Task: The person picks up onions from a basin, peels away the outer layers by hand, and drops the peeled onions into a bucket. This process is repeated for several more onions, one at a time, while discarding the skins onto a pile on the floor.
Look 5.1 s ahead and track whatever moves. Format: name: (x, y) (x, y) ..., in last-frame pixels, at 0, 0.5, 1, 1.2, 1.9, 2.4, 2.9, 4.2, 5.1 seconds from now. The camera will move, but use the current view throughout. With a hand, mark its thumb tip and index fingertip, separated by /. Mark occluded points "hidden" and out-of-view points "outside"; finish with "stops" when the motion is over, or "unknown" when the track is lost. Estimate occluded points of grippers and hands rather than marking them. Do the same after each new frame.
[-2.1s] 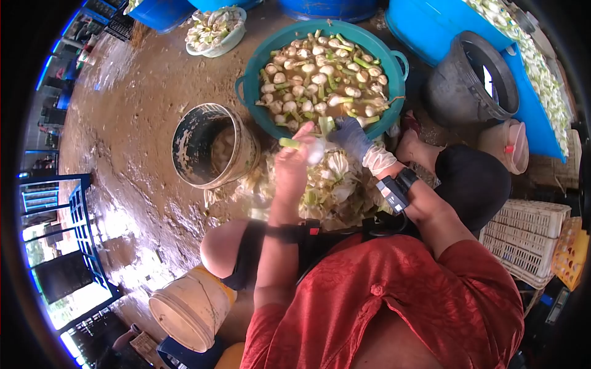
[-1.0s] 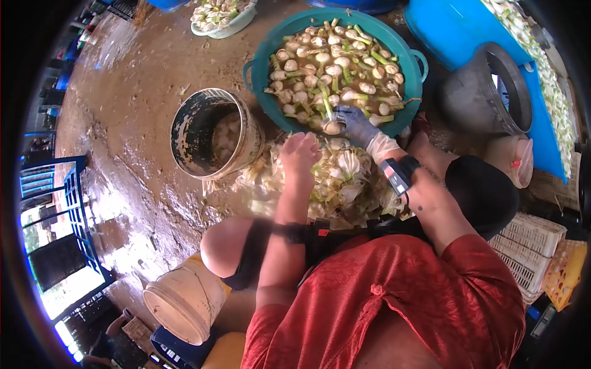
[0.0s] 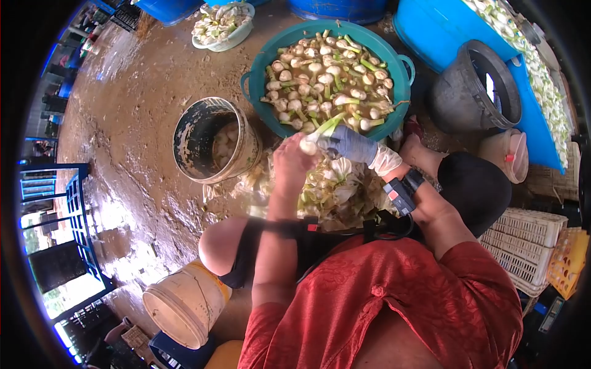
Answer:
white onion with green stalk: (310, 143) (316, 142) (304, 143) (304, 143) (312, 144) (318, 147) (218, 135) hidden hidden
left hand: (299, 137)/(307, 137) (306, 136)/(320, 137) (293, 133)/(306, 124) (295, 134)/(300, 120) (306, 135)/(310, 122) (320, 141)/(324, 130) (212, 150)/(232, 128) (324, 142)/(298, 126) (307, 130)/(316, 129)
right hand: (321, 148)/(316, 140) (324, 139)/(321, 133) (334, 151)/(332, 139) (321, 145)/(320, 133) (326, 138)/(325, 137) (325, 141)/(329, 140) (320, 157)/(324, 154) (311, 117)/(315, 131) (320, 139)/(320, 124)

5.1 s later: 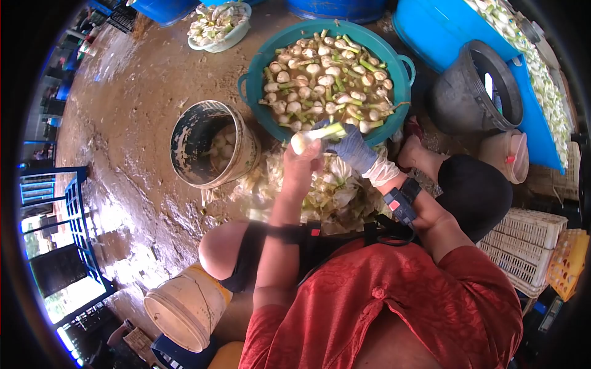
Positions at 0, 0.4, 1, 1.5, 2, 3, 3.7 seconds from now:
large white onion with green stalk: (303, 141) (300, 142) (309, 143) (293, 153) (299, 161) (286, 159) (305, 161)
left hand: (306, 136)/(316, 134) (315, 142)/(299, 134) (316, 153)/(306, 129) (276, 141)/(294, 128) (286, 153)/(298, 145) (266, 144)/(280, 146) (283, 138)/(303, 145)
right hand: (320, 144)/(320, 129) (320, 143)/(321, 137) (334, 136)/(330, 133) (356, 128)/(347, 122) (338, 162)/(333, 140) (338, 194)/(335, 190) (326, 180)/(333, 166)

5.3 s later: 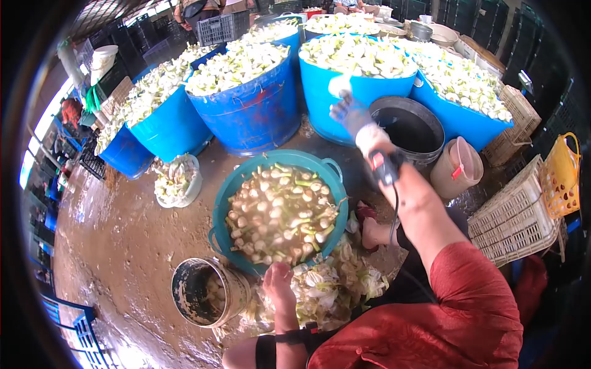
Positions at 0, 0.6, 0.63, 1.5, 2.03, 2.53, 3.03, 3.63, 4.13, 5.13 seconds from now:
white onion with green stalk: hidden hidden hidden (275, 238) (272, 268) (276, 273) (272, 272) (288, 273) (286, 272) hidden
left hand: (276, 266)/(283, 264) (303, 257)/(307, 257) (307, 257)/(309, 257) (273, 261)/(278, 258) (282, 271)/(265, 264) (283, 275)/(269, 268) (260, 277)/(264, 268) (290, 277)/(281, 266) (287, 274)/(290, 270) (244, 274)/(242, 270)
right hand: (340, 102)/(336, 100) (337, 147)/(341, 146) (333, 154)/(337, 152) (283, 240)/(280, 237) (279, 263)/(274, 256) (283, 262)/(284, 260) (299, 254)/(298, 251) (293, 273)/(293, 268) (295, 277)/(290, 270) (290, 247)/(292, 245)

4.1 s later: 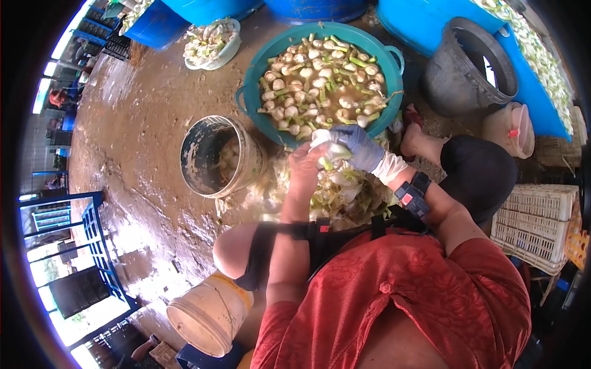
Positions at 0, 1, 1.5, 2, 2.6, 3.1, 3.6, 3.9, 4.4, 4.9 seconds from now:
white onion with green stalk: hidden hidden (317, 122) (309, 134) (309, 138) (306, 137) (309, 142) (309, 144) (312, 143) (307, 153)
left hand: (322, 144)/(325, 142) (269, 135)/(267, 129) (293, 128)/(300, 134) (319, 140)/(300, 128) (318, 143)/(301, 132) (305, 143)/(297, 132) (316, 146)/(300, 135) (294, 141)/(302, 135) (295, 139)/(318, 138) (301, 147)/(307, 140)
right hand: (331, 150)/(328, 140) (325, 123)/(328, 121) (336, 112)/(332, 110) (311, 117)/(315, 136) (309, 125)/(315, 137) (317, 130)/(318, 135) (313, 130)/(318, 138) (323, 139)/(321, 135) (325, 141)/(320, 134) (330, 136)/(332, 131)

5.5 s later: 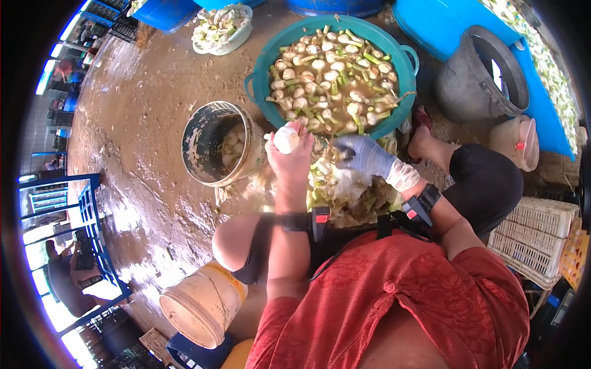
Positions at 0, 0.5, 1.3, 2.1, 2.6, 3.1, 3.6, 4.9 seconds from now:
white onion with green stalk: (286, 140) (309, 147) (314, 149) (303, 147) hidden hidden hidden hidden
white onion with green stalk: hidden hidden hidden hidden hidden (316, 122) (312, 130) (312, 142)
left hand: (269, 134)/(288, 124) (302, 136)/(308, 135) (318, 142)/(312, 138) (305, 136)/(308, 135) (323, 136)/(327, 138) (302, 128)/(307, 131) (319, 134)/(307, 124) (311, 135)/(312, 132)
right hand: (345, 169)/(343, 154) (318, 157)/(321, 140) (331, 151)/(334, 142) (332, 153)/(332, 146) (328, 112)/(335, 109) (325, 125)/(322, 115) (314, 117)/(320, 134) (329, 125)/(329, 119)

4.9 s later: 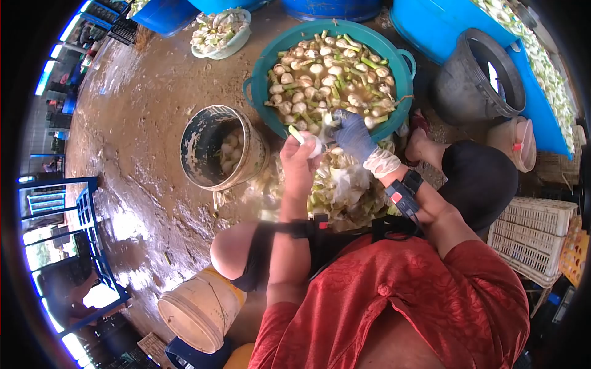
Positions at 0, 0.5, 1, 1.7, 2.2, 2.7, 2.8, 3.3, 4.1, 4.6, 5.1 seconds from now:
white onion with green stalk: (311, 146) (315, 142) (314, 144) (297, 148) (232, 127) hidden hidden hidden hidden hidden hidden
white onion with green stalk: hidden hidden hidden hidden hidden hidden hidden (322, 131) (303, 132) (311, 139) (309, 135)
left hand: (310, 139)/(311, 135) (321, 142)/(312, 129) (307, 143)/(305, 136) (289, 142)/(292, 139) (254, 139)/(265, 136) (283, 134)/(287, 132) (283, 135)/(287, 134) (286, 136)/(288, 135) (308, 135)/(297, 124) (320, 144)/(307, 132) (301, 138)/(301, 127)
right hand: (327, 129)/(328, 123) (325, 140)/(320, 126) (329, 135)/(327, 130) (327, 191)/(327, 188) (332, 127)/(335, 122) (328, 135)/(330, 128) (326, 133)/(327, 125) (322, 137)/(325, 130) (326, 122)/(325, 121) (324, 133)/(329, 127) (341, 122)/(335, 118)

